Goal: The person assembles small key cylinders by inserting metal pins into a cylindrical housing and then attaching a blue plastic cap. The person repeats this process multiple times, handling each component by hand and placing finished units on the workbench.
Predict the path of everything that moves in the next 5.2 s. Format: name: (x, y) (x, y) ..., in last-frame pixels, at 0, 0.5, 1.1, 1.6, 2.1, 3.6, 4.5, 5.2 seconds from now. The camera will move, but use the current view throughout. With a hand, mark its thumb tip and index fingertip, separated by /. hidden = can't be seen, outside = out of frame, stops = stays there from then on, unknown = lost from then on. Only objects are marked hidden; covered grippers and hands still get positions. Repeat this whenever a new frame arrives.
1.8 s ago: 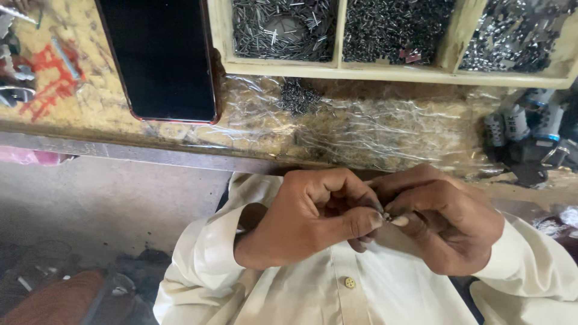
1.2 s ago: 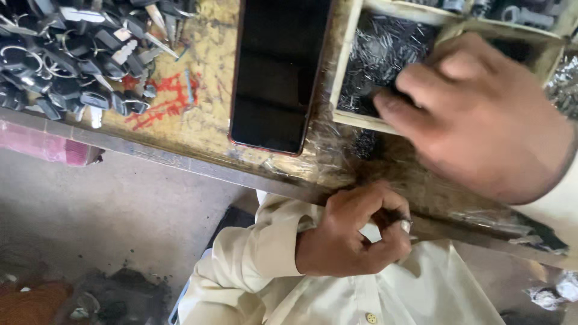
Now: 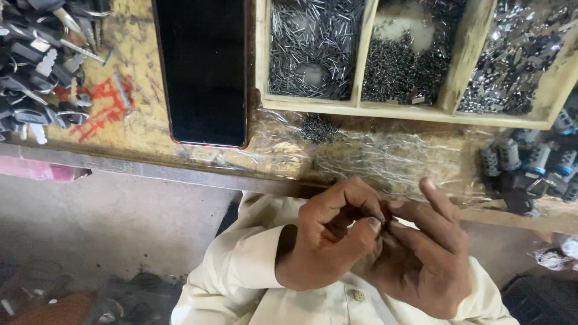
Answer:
small metal shutter plate: (381, 224) (394, 227) (395, 230) (395, 230) (372, 196) hidden hidden hidden
left hand: (374, 222)/(376, 217) (386, 233)/(385, 229) (384, 233)/(382, 229) (385, 234)/(386, 230) (361, 203)/(363, 194) (369, 260)/(364, 254) (378, 248)/(382, 242) (382, 239)/(390, 233)
right hand: (379, 238)/(402, 232) (393, 231)/(408, 232) (403, 236)/(413, 229) (397, 233)/(414, 216) outside (398, 270)/(396, 234) unknown

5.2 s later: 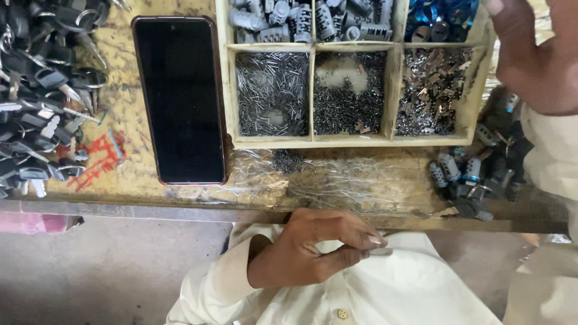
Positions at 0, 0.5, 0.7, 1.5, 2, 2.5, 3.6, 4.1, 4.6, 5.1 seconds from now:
blue cylinder cap: hidden (417, 194) (379, 214) (340, 250) (366, 277) (368, 256) hidden hidden hidden hidden
bunch of keys with blue-capped cylinders: (465, 182) (465, 182) (465, 182) (465, 182) (465, 182) (522, 197) (438, 193) (458, 187) (482, 180) (509, 172)
small metal shutter plate: hidden hidden hidden hidden hidden hidden hidden hidden (446, 119) (422, 167)
left hand: (361, 257)/(366, 250) (351, 246)/(351, 237) (344, 238)/(337, 233) (328, 253)/(331, 233) (367, 292)/(373, 273) (366, 265)/(370, 241) (398, 242)/(408, 218) (353, 239)/(345, 212) (367, 247)/(358, 218) (358, 291)/(366, 278)
right hand: (499, 43)/(493, 18) (443, 145)/(424, 121) (391, 230)/(387, 211) (344, 262)/(358, 243) (390, 289)/(386, 274) (479, 237)/(482, 220) (433, 247)/(424, 233) (460, 150)/(437, 126) (463, 153)/(462, 144) (413, 258)/(422, 255)

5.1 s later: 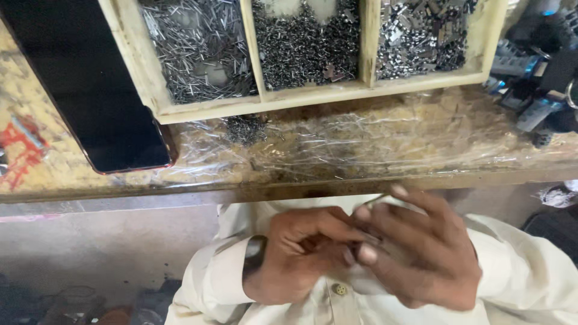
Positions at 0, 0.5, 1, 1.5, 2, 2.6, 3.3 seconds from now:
small metal shutter plate: (425, 111) (395, 174) (367, 233) (333, 244) (354, 239) (355, 214) (361, 216)
left hand: (351, 259)/(359, 245) (346, 244)/(356, 232) (351, 243)/(355, 231) (338, 243)/(327, 236) (342, 242)/(351, 235) (348, 226)/(345, 211) (353, 227)/(350, 216)
right hand: (412, 221)/(421, 218) (405, 195)/(398, 182) (370, 238)/(384, 233) (407, 192)/(405, 160) (403, 157)/(400, 147) (388, 221)/(385, 211) (375, 212)/(374, 203)

